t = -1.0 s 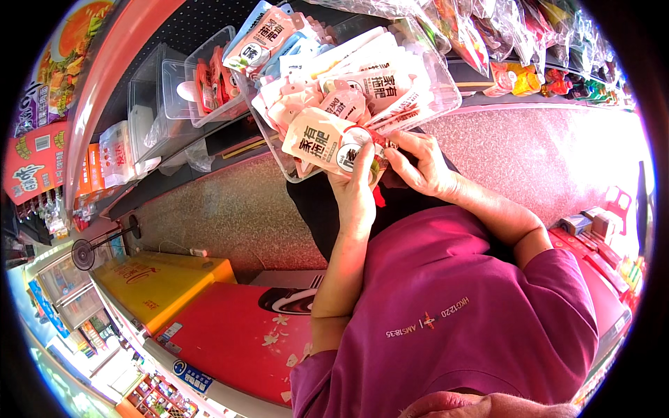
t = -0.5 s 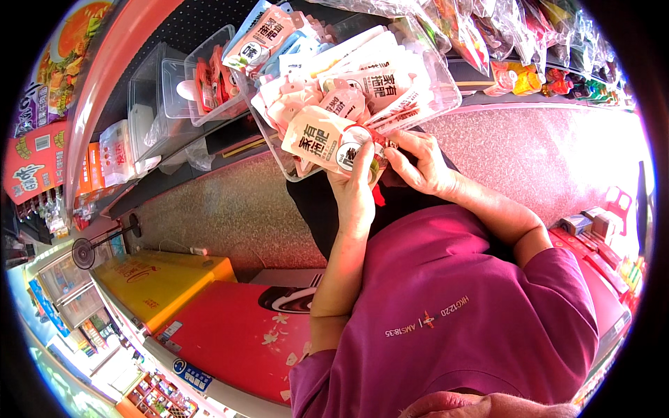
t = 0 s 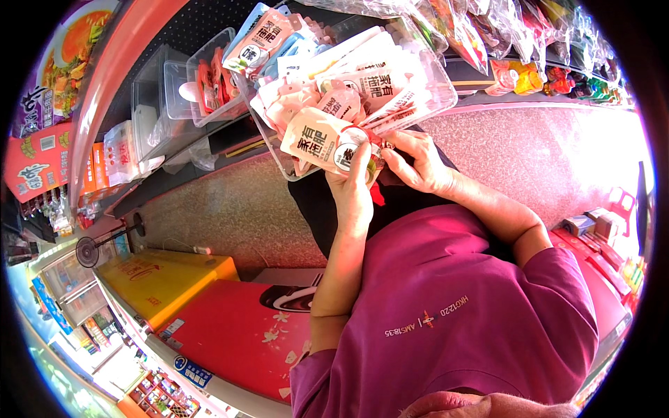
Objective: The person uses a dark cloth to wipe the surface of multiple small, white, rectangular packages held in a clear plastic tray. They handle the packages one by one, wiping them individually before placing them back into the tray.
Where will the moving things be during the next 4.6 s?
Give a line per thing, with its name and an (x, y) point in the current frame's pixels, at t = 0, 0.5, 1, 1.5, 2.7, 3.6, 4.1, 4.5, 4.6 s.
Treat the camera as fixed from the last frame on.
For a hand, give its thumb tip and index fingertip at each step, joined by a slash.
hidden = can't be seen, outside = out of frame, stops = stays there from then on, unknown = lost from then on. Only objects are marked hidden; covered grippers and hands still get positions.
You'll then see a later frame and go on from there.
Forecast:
small white and pink snack packets: (326, 143) (327, 143) (327, 143) (327, 144) (329, 145) (326, 146) (324, 154) (304, 152) (285, 156)
dark brown cloth: (393, 167) (393, 167) (393, 168) (393, 167) (392, 169) (391, 167) (398, 177) (389, 177) (392, 181)
left hand: (363, 147)/(352, 136) (364, 147)/(352, 135) (365, 148)/(352, 135) (362, 147)/(349, 134) (363, 147)/(355, 137) (367, 146)/(359, 134) (362, 156)/(363, 149) (306, 157)/(320, 127) (293, 161)/(301, 126)
right hand: (385, 155)/(383, 146) (386, 155)/(383, 145) (386, 158)/(384, 147) (384, 155)/(383, 147) (385, 157)/(382, 146) (384, 152)/(387, 148) (391, 160)/(396, 161) (381, 167)/(380, 165) (381, 166)/(376, 164)

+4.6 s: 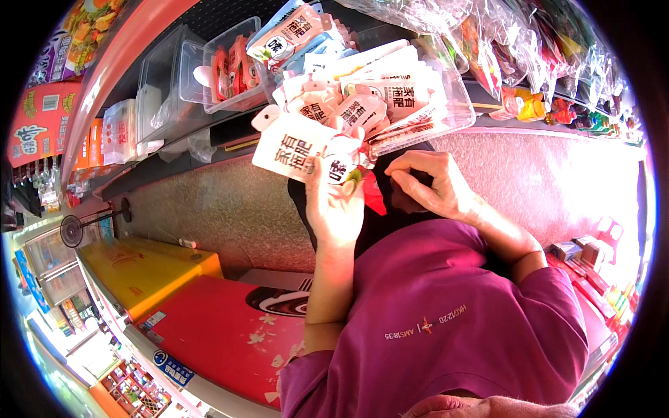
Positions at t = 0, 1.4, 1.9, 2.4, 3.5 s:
small white and pink snack packets: (305, 154) (302, 159) (353, 172) (264, 142) (328, 89)
dark brown cloth: (408, 190) (368, 192) (360, 144) (431, 146) (426, 137)
left hand: (315, 159)/(325, 125) (271, 171)/(305, 127) (340, 170)/(363, 140) (274, 141)/(272, 116) (392, 99)/(385, 73)
right hand: (400, 175)/(394, 173) (411, 216)/(385, 211) (378, 179)/(351, 150) (453, 163)/(439, 150) (437, 160)/(430, 145)

